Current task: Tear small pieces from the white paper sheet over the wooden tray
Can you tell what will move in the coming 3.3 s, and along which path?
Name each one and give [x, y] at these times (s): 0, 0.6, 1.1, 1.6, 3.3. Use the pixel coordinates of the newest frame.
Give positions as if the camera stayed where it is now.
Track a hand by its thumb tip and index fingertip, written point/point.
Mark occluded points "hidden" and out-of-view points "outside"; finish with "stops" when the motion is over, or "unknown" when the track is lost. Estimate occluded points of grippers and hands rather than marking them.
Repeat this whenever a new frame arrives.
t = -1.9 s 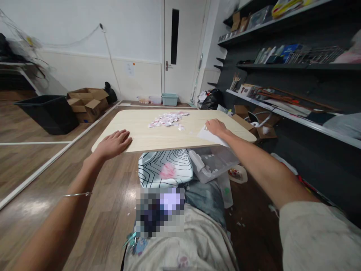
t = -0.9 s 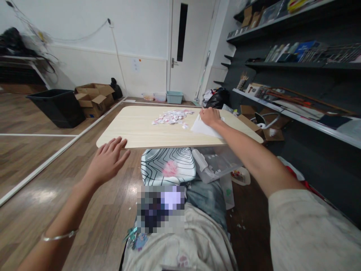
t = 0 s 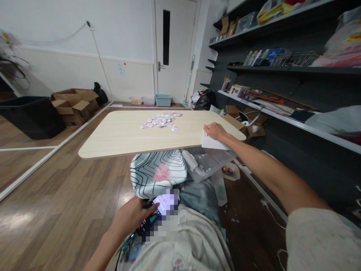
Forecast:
white paper sheet: [213, 141] [210, 141] [209, 139] [194, 127] [202, 127]
left hand: [155, 202]/[151, 197] [129, 203]/[127, 209] [110, 179]/[111, 183] [151, 219]/[140, 216] [102, 152]/[102, 153]
right hand: [203, 126]/[205, 134] [202, 126]/[204, 132] [203, 125]/[204, 130] [187, 108]/[192, 114] [196, 111]/[201, 113]

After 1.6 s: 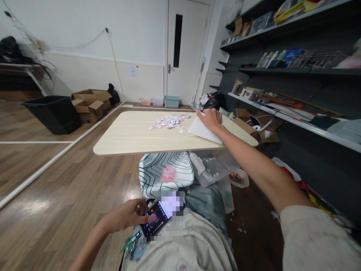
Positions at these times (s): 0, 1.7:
white paper sheet: [203, 130] [210, 130]
left hand: [156, 220]/[145, 216] [115, 150]/[113, 150]
right hand: [196, 110]/[201, 117] [205, 114]/[210, 116]

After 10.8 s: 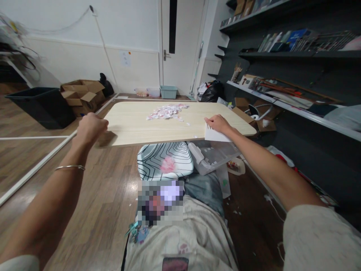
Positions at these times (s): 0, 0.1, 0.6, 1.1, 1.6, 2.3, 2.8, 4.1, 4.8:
white paper sheet: [215, 134] [214, 133] [206, 132] [213, 131] [210, 130] [209, 129] [213, 121] [211, 121] [204, 127]
right hand: [204, 118]/[213, 126] [204, 117]/[211, 126] [194, 113]/[200, 123] [204, 117]/[208, 126] [206, 115]/[206, 122] [206, 115]/[207, 122] [199, 107]/[208, 115] [215, 125]/[209, 125] [200, 133]/[193, 122]

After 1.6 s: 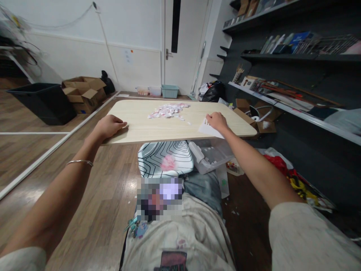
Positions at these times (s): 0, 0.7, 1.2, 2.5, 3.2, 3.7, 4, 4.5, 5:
white paper sheet: [210, 129] [210, 129] [214, 121] [212, 121] [205, 126] [205, 127] [207, 130] [208, 132] [206, 133]
right hand: [207, 115]/[207, 122] [207, 115]/[207, 121] [200, 107]/[209, 115] [215, 125]/[210, 125] [200, 132]/[193, 122] [203, 134]/[198, 123] [207, 138]/[198, 126] [214, 142]/[199, 129] [212, 143]/[195, 130]

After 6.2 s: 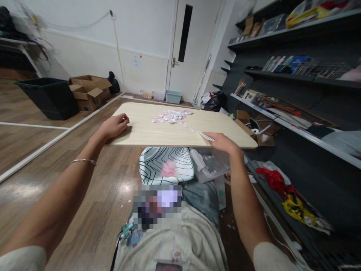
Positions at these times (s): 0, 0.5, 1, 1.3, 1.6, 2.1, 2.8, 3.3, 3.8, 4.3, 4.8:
white paper sheet: [208, 137] [206, 138] [208, 138] [210, 139] [210, 140] [211, 140] [214, 142] [212, 139] stops
right hand: [211, 141]/[200, 133] [210, 142]/[196, 134] [215, 143]/[199, 137] [216, 144]/[200, 141] [219, 145]/[203, 143] [219, 146]/[203, 144] [211, 148]/[208, 145] unknown

